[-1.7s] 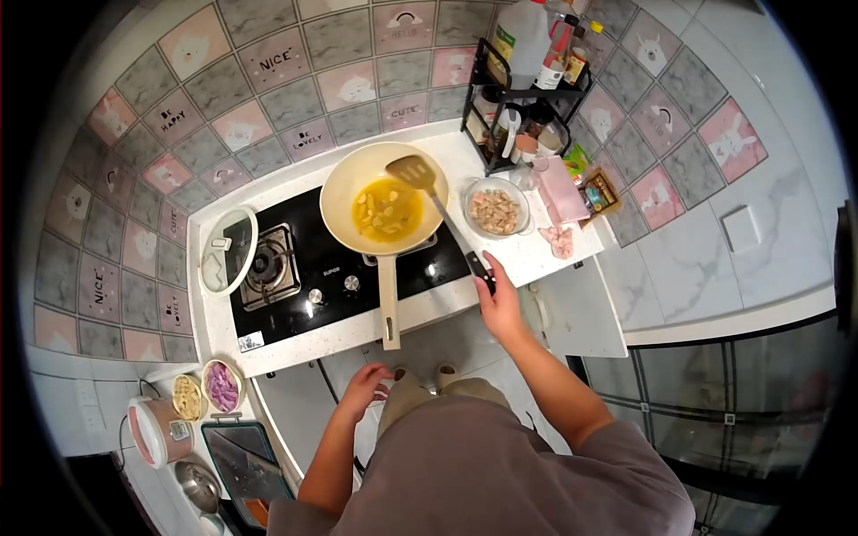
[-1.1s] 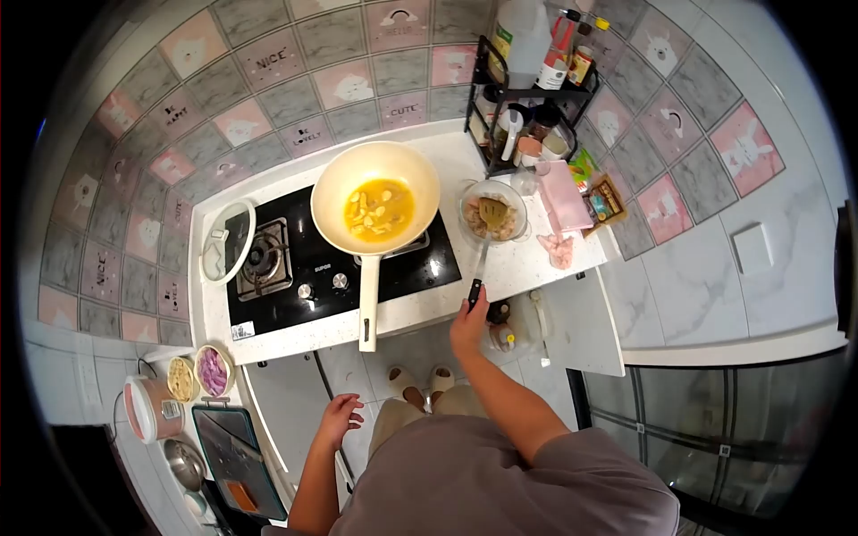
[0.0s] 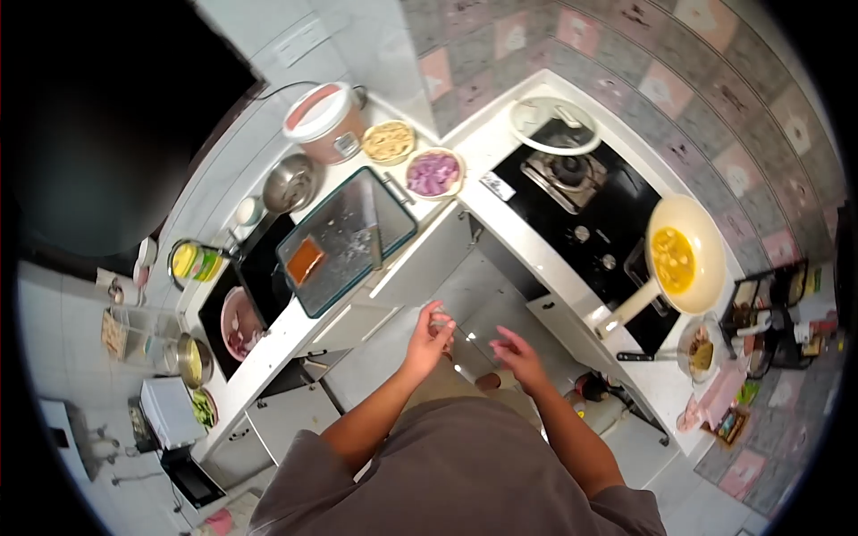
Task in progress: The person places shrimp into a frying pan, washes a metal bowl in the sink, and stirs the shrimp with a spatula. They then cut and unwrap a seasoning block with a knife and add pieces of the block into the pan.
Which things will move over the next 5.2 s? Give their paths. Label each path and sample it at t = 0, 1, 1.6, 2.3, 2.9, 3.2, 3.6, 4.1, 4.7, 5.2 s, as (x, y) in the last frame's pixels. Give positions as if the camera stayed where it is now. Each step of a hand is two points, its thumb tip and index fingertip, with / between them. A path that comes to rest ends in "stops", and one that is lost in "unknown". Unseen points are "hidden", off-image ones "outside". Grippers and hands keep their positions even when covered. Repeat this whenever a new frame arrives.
large steel mixing bowl: (290, 184) (285, 184) (281, 200) (247, 222) (172, 247) (174, 245) (177, 241) (198, 235) (378, 192) (556, 241)
pile of shrimp: (294, 188) (281, 187) (279, 199) (245, 229) hidden hidden hidden (205, 247) (395, 204) (536, 252)
left hand: (452, 326)/(446, 309) (270, 212)/(272, 219) (274, 237)/(283, 227) (249, 262)/(238, 244) (179, 286)/(158, 260) (182, 285)/(162, 256) (183, 281)/(166, 250) (201, 273)/(184, 259) (345, 229)/(358, 208) (510, 265)/(518, 242)
right hand: (499, 349)/(499, 329) (303, 198)/(311, 191) (306, 217)/(312, 206) (237, 245)/(237, 215) (174, 275)/(172, 256) (176, 262)/(174, 260) (179, 258)/(177, 257) (195, 261)/(189, 236) (346, 218)/(362, 185) (513, 254)/(534, 223)

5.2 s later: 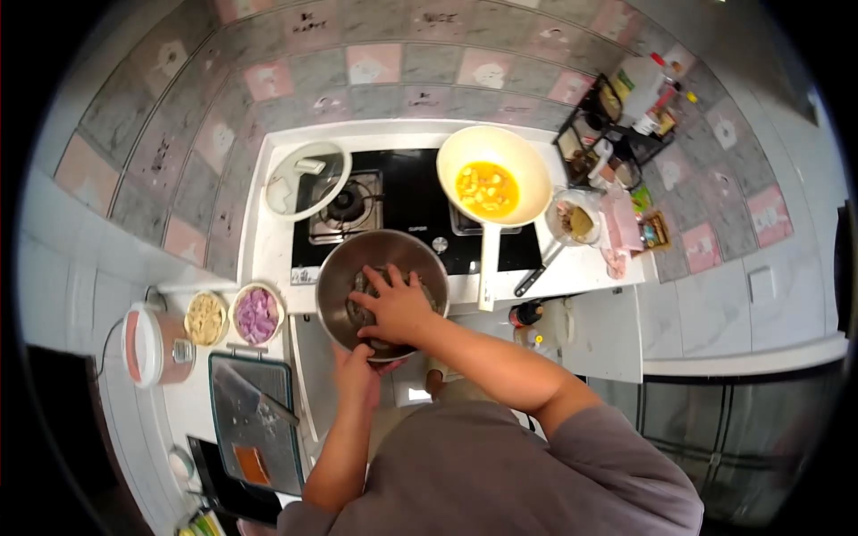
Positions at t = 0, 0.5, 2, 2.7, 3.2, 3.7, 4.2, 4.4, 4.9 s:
large steel mixing bowl: (382, 295) (372, 259) (506, 107) (308, 359) outside outside outside outside outside
pile of shrimp: (379, 303) (385, 274) (495, 185) (495, 185) (495, 185) hidden hidden hidden hidden
left hand: (370, 348)/(358, 321) (354, 317)/(336, 286) (464, 136)/(478, 88) (312, 412)/(292, 395) outside outside outside outside outside
right hand: (364, 334)/(355, 295) (377, 272)/(376, 217) (559, 283)/(561, 261) (362, 368)/(358, 353) (266, 488)/(254, 483) (207, 498)/(194, 496) outside/(247, 534) outside outside/(244, 523)

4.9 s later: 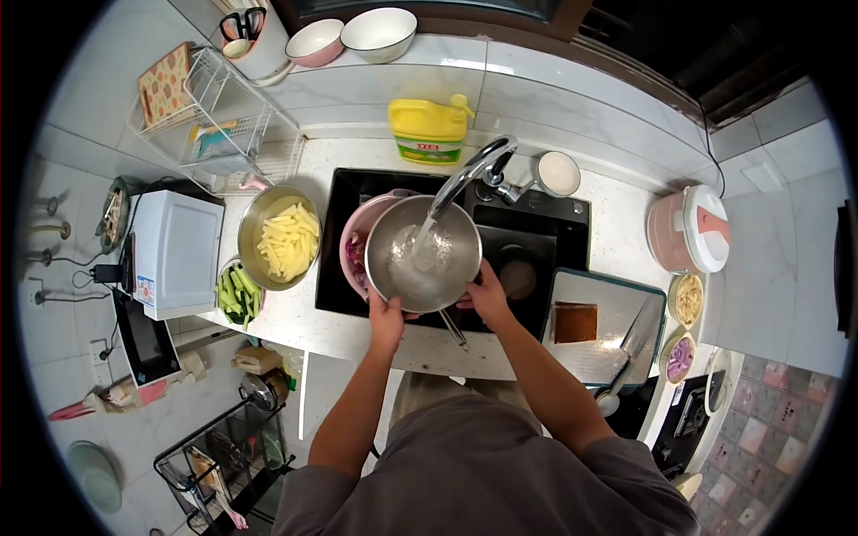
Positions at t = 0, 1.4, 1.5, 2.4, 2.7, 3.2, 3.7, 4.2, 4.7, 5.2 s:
large steel mixing bowl: (422, 253) (432, 268) (429, 258) (429, 299) (501, 271) (510, 260) (515, 252) stops
left hand: (400, 298)/(383, 270) (408, 294)/(405, 285) (403, 280)/(399, 269) (408, 282)/(380, 270) (463, 295)/(451, 283) (465, 293)/(463, 287) (425, 223)/(435, 229) (463, 256)/(461, 234) (561, 361)/(576, 348) (607, 473)/(618, 475)
right hand: (461, 281)/(471, 255) (474, 287)/(482, 243) (476, 278)/(485, 235) (477, 303)/(473, 307) (549, 280)/(554, 249) (554, 254)/(554, 236) (508, 204)/(519, 188) (473, 247)/(477, 224) (572, 367)/(587, 348) (578, 500)/(580, 497)

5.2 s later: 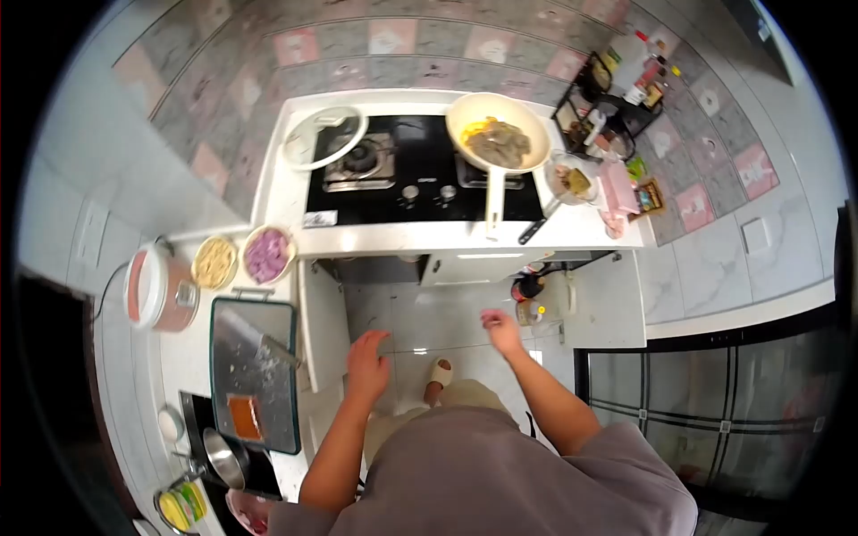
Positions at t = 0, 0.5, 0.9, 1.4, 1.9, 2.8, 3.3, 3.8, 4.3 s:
spatula with black handle: (554, 205) (558, 201) (583, 187) (532, 146) (547, 152) (524, 141) (558, 145) (526, 136) (558, 139)
pile of shrimp: (500, 143) (500, 143) (500, 143) (504, 142) (502, 135) (480, 139) (488, 143) (484, 130) (489, 144)
left hand: (381, 358)/(386, 335) (473, 233)/(468, 232) (492, 206)/(496, 216) stops
right hand: (483, 322)/(481, 315) (528, 219)/(543, 232) (566, 219)/(571, 221) (552, 172)/(558, 164) (585, 169)/(585, 160) (550, 153)/(555, 161) (585, 144)/(595, 147) (552, 150)/(556, 150) (589, 139)/(591, 141)

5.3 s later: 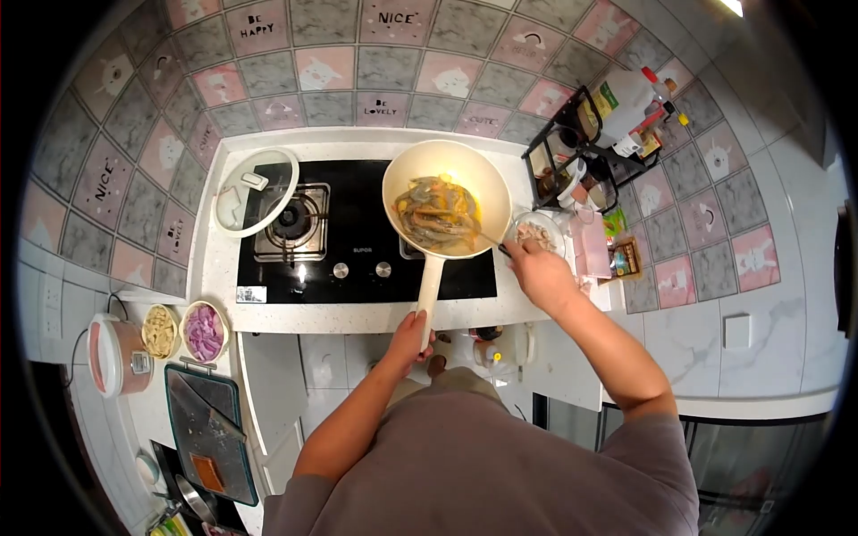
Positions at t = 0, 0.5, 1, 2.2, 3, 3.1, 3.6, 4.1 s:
spatula with black handle: (480, 234) (489, 210) (496, 245) (476, 238) (486, 256) (497, 249) (476, 243) (483, 222)
pile of shrimp: (437, 214) (437, 201) (440, 210) (436, 203) (442, 208) (446, 210) (443, 207) (442, 194)
right hand: (518, 259)/(510, 242) (526, 245)/(520, 228) (545, 283)/(539, 267) (519, 271)/(514, 252) (526, 286)/(520, 269) (537, 280)/(531, 264) (519, 281)/(513, 261) (501, 250)/(501, 235)

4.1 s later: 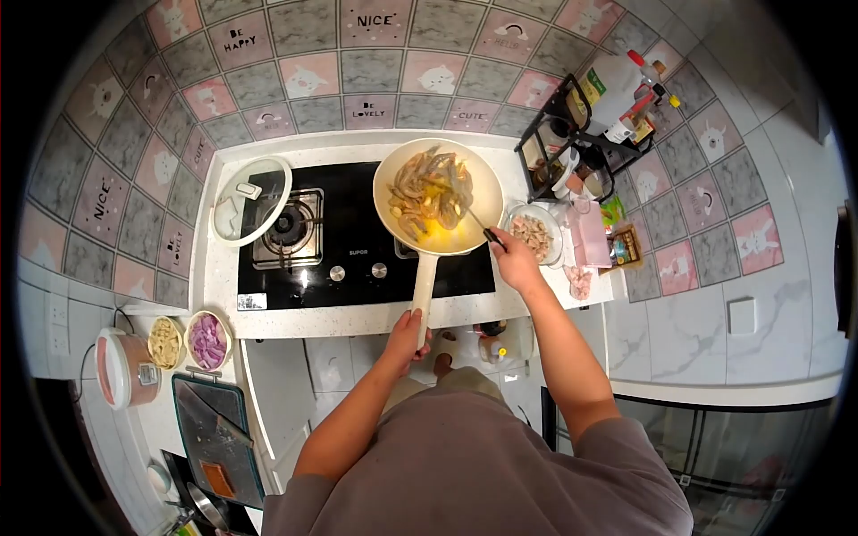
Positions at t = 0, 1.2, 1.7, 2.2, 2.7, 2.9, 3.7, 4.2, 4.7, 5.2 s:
spatula with black handle: (473, 217) (470, 211) (491, 226) (488, 245) (477, 247) (490, 229) (471, 239) (477, 211) (495, 233) (482, 247)
pile of shrimp: (430, 192) (432, 195) (436, 203) (437, 209) (435, 209) (439, 203) (433, 206) (436, 194) (439, 207) (434, 208)
right hand: (493, 245)/(493, 229) (498, 247)/(496, 229) (523, 259)/(519, 240) (528, 280)/(523, 262) (512, 273)/(506, 256) (524, 262)/(522, 249) (488, 261)/(484, 245) (500, 238)/(500, 224) (527, 266)/(523, 249) (523, 283)/(518, 264)

